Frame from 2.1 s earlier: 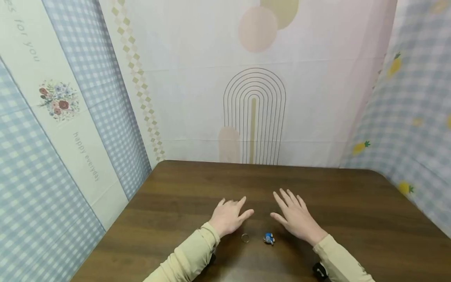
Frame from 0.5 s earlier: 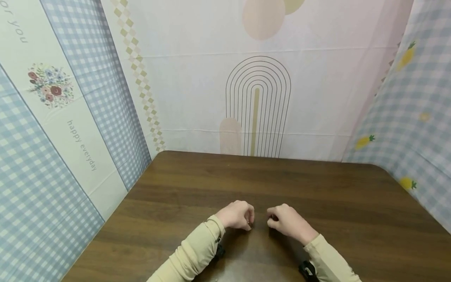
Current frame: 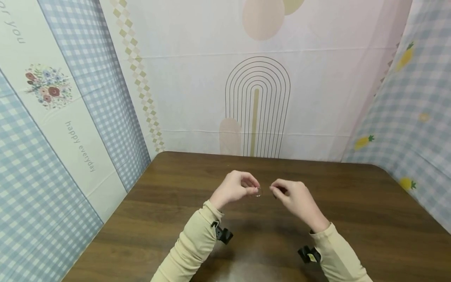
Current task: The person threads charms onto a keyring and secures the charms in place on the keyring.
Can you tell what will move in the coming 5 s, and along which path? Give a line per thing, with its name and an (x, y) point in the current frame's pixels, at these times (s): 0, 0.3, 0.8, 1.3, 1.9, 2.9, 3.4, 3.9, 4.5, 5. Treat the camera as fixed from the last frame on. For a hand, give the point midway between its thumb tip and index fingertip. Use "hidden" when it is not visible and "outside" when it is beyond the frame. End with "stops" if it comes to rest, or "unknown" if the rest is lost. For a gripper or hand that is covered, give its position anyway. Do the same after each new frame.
metal keyring: (258, 191) (260, 183) (258, 185) (253, 193) (247, 198) (255, 188) (260, 185) (260, 178) (257, 181) (256, 186)
small blue charm with chain: (277, 193) (276, 191) (279, 190) (270, 197) (263, 199) (272, 189) (276, 185) (279, 182) (273, 189) (272, 189)
left hand: (259, 190) (260, 182) (260, 183) (254, 189) (250, 194) (258, 186) (260, 180) (258, 178) (256, 180) (255, 183)
right hand: (272, 190) (271, 186) (270, 188) (263, 193) (255, 193) (263, 185) (266, 181) (269, 178) (264, 184) (262, 184)

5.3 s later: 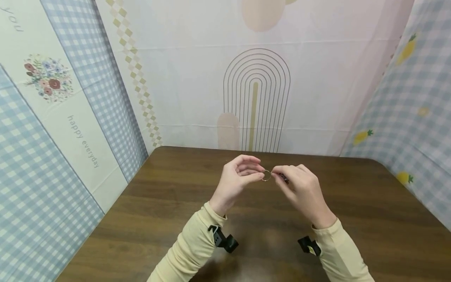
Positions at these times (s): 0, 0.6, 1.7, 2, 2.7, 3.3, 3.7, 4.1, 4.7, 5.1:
left hand: (263, 168) (267, 178) (261, 177) (263, 177) (263, 175) (270, 174) (267, 169) (268, 172) (265, 172) (265, 174)

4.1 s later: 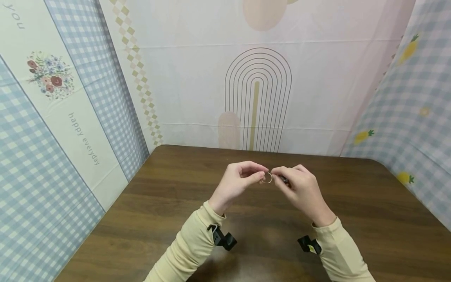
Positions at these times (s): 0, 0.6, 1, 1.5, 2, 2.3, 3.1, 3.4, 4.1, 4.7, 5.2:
metal keyring: (267, 178) (265, 176) (263, 180) (264, 175) (268, 175) (268, 173) (266, 173) (266, 179) (263, 176) (262, 181) (256, 185)
small blue charm with chain: (285, 180) (283, 183) (281, 184) (282, 183) (285, 178) (285, 178) (285, 178) (284, 180) (283, 183) (280, 186) (274, 188)
left hand: (268, 173) (264, 172) (264, 175) (263, 171) (268, 171) (267, 169) (265, 167) (265, 172) (262, 170) (263, 174) (259, 180)
right hand: (275, 175) (272, 178) (271, 179) (272, 178) (276, 174) (276, 174) (275, 174) (273, 176) (270, 175) (268, 182) (271, 187)

